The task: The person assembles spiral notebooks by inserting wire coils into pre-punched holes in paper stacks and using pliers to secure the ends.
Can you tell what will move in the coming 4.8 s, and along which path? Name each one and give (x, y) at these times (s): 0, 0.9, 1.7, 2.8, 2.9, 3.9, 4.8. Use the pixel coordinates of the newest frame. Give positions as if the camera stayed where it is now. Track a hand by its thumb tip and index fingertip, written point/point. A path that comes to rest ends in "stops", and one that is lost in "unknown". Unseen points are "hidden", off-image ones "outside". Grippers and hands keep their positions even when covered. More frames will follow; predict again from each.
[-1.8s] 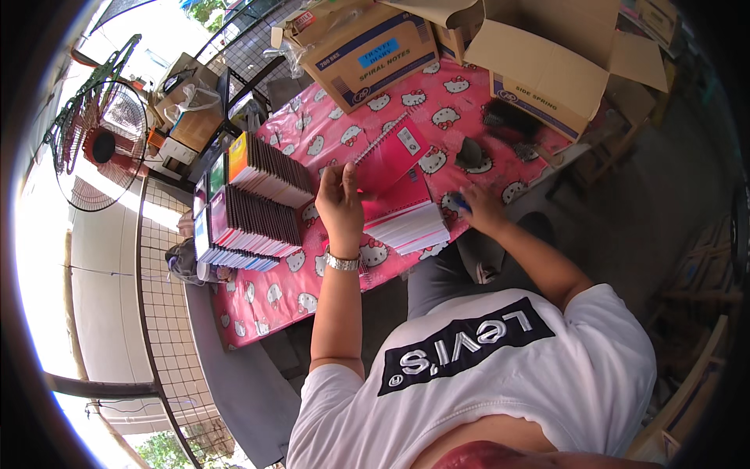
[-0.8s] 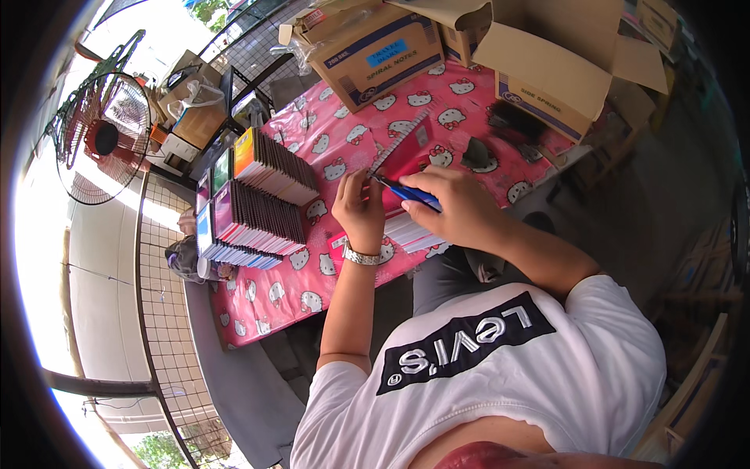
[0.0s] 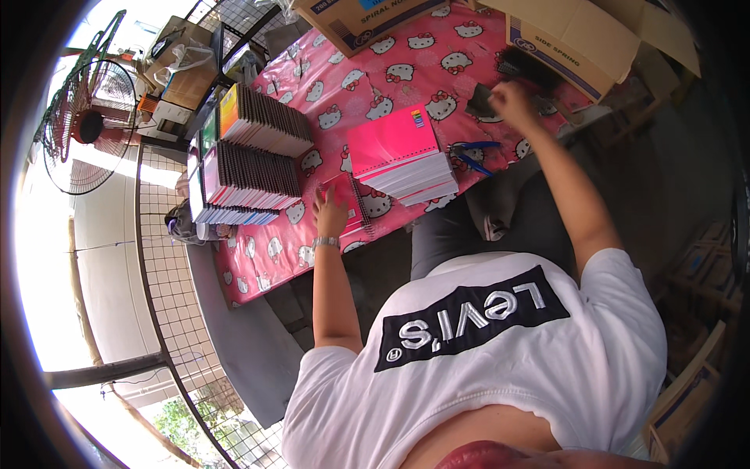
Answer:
dark gray grip pad: (482, 102) (482, 102) (482, 102) hidden hidden (496, 90) (413, 77)
pink notebook: (346, 204) (359, 216) stops
pink notebook: (391, 140) (395, 136) (400, 132) (398, 119) (399, 120) (402, 111) (387, 128)
black wire coil: hidden (481, 76) (450, 131) (424, 104) (425, 105) (436, 106) (396, 100)
left hand: (344, 199)/(331, 182) (403, 162)/(406, 144) (402, 157)/(408, 142) (388, 115)/(391, 99) (389, 115)/(392, 98) (408, 114)/(410, 100) (397, 124)/(384, 104)
right hand: (489, 102)/(489, 87) (471, 74)/(464, 62) (450, 137)/(451, 137) (430, 100)/(419, 90) (427, 102)/(413, 92) (478, 103)/(479, 85) (412, 68)/(386, 79)

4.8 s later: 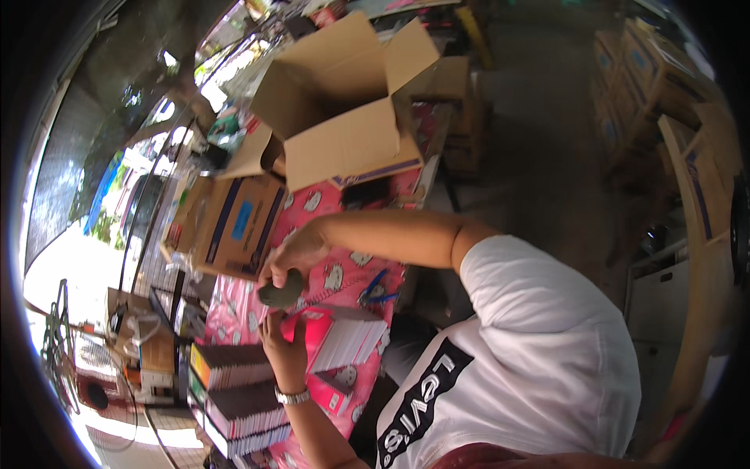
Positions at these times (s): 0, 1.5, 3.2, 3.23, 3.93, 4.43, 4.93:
dark gray grip pad: (281, 290) (353, 251) (353, 251) (353, 251) (353, 251) (353, 251) (337, 264)
pink notebook: (295, 328) (282, 310) (307, 386) stops
pink notebook: (315, 328) (315, 328) (315, 328) (315, 328) (304, 326) stops
black wire coil: (286, 308) (274, 299) (324, 382) stops
black wire coil: hidden hidden hidden hidden (332, 262) (311, 298) (307, 304)
left hand: (302, 320)/(285, 313) (265, 333)/(278, 331) (332, 415)/(327, 417) (327, 411)/(320, 413) (301, 337)/(298, 324) (298, 321)/(293, 317) (306, 318)/(294, 309)
right hand: (274, 288)/(269, 301) (389, 290)/(375, 270) (377, 217)/(377, 208) (376, 216)/(376, 208) (327, 259)/(311, 260) (309, 294)/(298, 299) (308, 302)/(294, 295)

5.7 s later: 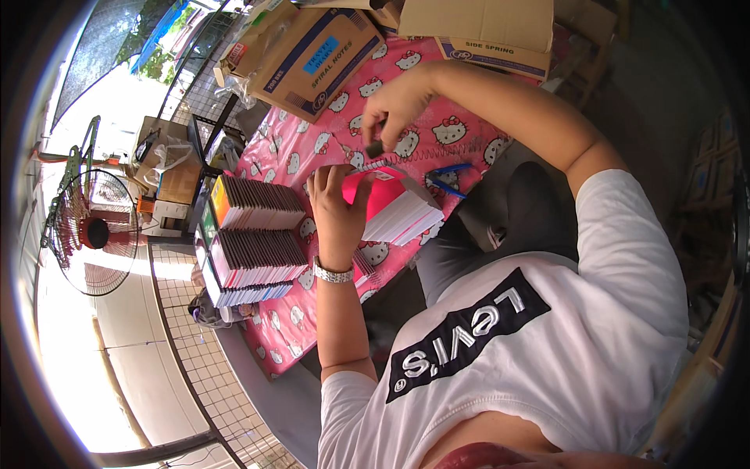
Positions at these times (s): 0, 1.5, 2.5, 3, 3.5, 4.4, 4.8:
blue-handled pliers: (445, 179) (443, 184) (353, 176) (446, 168) (443, 180) stops
dark gray grip pad: (375, 148) (433, 124) stops
pink notebook: (373, 188) (351, 157) (284, 202) (348, 258) (347, 267) stops
stack of unbound pink notebooks: hidden hidden (378, 201) (378, 201) (379, 195) (368, 201) (362, 200)
black wire coil: (404, 157) (332, 150) (284, 200) (360, 252) (358, 259) stops
left hand: (370, 178)/(351, 168) (320, 184)/(321, 179) (274, 217)/(268, 209) (344, 249)/(326, 236) (318, 212)/(315, 203) (358, 168)/(363, 173) (344, 170)/(356, 176)
right hand: (388, 152)/(373, 153) (445, 187)/(440, 160) (380, 184)/(367, 155) (453, 178)/(442, 152) (421, 195)/(380, 145) (409, 194)/(371, 153) (399, 197)/(357, 153)

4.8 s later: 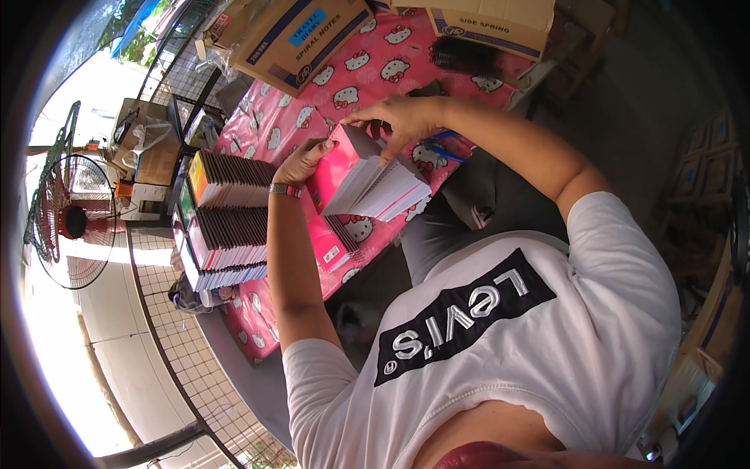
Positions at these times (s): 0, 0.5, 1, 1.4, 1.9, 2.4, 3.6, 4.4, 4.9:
stack of unbound pink notebooks: (348, 171) (338, 173) (333, 172) (336, 170) (344, 172) (346, 171) (348, 168) (345, 175) (297, 137)
left hand: (330, 140)/(342, 147) (309, 148)/(327, 141) (300, 150)/(325, 137) (307, 148)/(331, 136) (325, 147)/(339, 144) (326, 144)/(337, 142) (328, 142)/(339, 140) (331, 143)/(348, 134) (253, 141)/(281, 112)
right hand: (389, 167)/(345, 122) (373, 176)/(334, 117) (362, 177)/(329, 120) (362, 176)/(335, 119) (381, 169)/(377, 156) (386, 157)/(377, 156) (376, 154)/(372, 156) (347, 162)/(367, 123) (298, 96)/(321, 69)

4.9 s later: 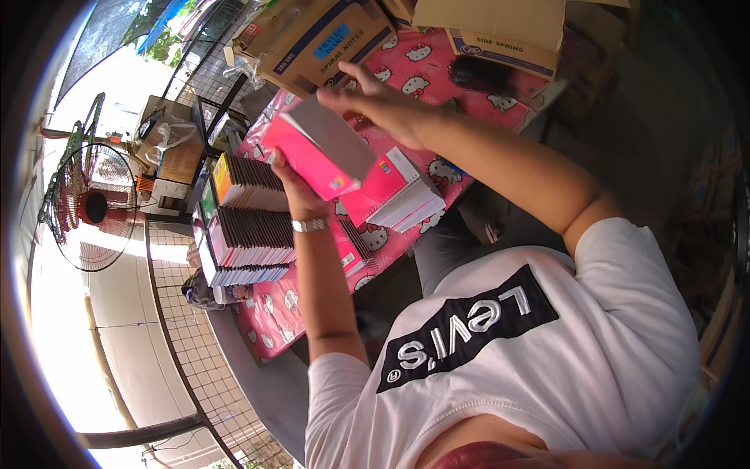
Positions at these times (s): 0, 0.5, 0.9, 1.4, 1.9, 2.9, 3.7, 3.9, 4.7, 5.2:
dark gray grip pad: (443, 111) (443, 111) (443, 111) (443, 111) (443, 111) hidden hidden hidden (428, 115) (387, 132)
stack of unbound pink notebooks: (319, 148) (363, 180) (360, 174) (394, 186) stops
black wire coil: hidden hidden hidden hidden (478, 83) (397, 129) (400, 133) (400, 138) (406, 146) (400, 145)
left hand: (277, 148)/(304, 124) (349, 207)/(311, 171) (355, 196)/(317, 169) (388, 193)/(380, 178) (388, 188)/(386, 179) (367, 148)/(356, 143) (368, 151)/(360, 149) (371, 149)/(363, 145) (374, 156)/(360, 145) (364, 164)/(355, 148)
right hand: (321, 110)/(342, 85) (399, 175)/(357, 146) (383, 188)/(366, 128) (377, 165)/(390, 143) (472, 94)/(474, 87) (404, 122)/(383, 121) (399, 128)/(379, 129) (400, 139)/(383, 131) (428, 120)/(431, 102) (395, 118)/(364, 127)

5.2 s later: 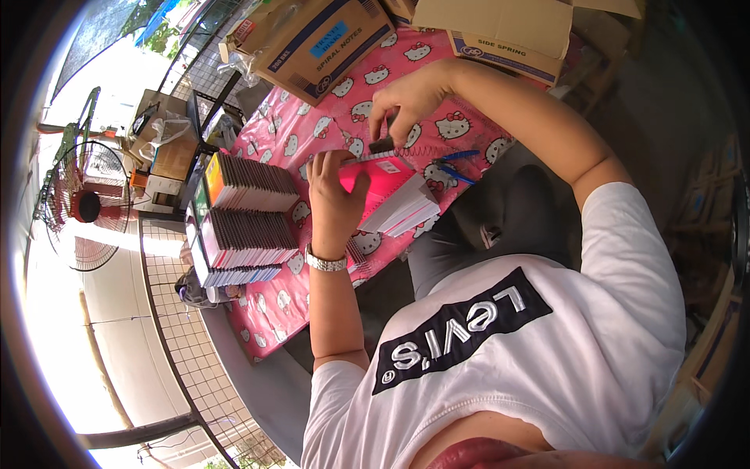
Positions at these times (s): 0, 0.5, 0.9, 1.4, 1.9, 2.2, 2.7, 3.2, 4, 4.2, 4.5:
blue-handled pliers: (455, 165) (455, 165) (455, 165) (451, 160) (367, 199) (409, 135) (450, 174) stops
dark gray grip pad: (382, 144) (349, 125) (378, 126) (430, 124) (430, 124) (430, 124) (430, 124) (430, 124) hidden hidden hidden
pink notebook: (375, 181) (370, 188) (370, 181) (356, 138) (333, 149) (288, 233) (326, 250) (326, 250) (326, 250) (326, 250) hidden
pink notebook: hidden hidden hidden (372, 189) (372, 189) (372, 189) (372, 189) (373, 178) (372, 171) (371, 174) (377, 176)
black wire coil: (396, 154) (360, 159) (357, 155) (358, 128) (339, 136) (272, 235) (350, 248) (350, 248) (350, 248) hidden hidden
black wire coil: hidden hidden hidden hidden hidden hidden hidden (453, 91) (407, 138) (393, 136) (397, 143)
left hand: (359, 174)/(349, 157) (341, 177)/(334, 164) (337, 174)/(331, 163) (336, 171)/(330, 163) (328, 186)/(319, 171) (291, 255)/(287, 254) (332, 276)/(325, 278) (395, 201)/(390, 184) (362, 176)/(363, 163) (355, 167)/(352, 152) (374, 157)/(363, 155)
right hand: (391, 129)/(359, 137) (357, 133)/(335, 139) (390, 134)/(387, 127) (446, 172)/(444, 146) (376, 198)/(358, 175) (409, 146)/(402, 124) (454, 123)/(458, 112) (439, 94)/(433, 87) (410, 140)/(388, 136) (398, 136)/(379, 133) (401, 138)/(388, 137)

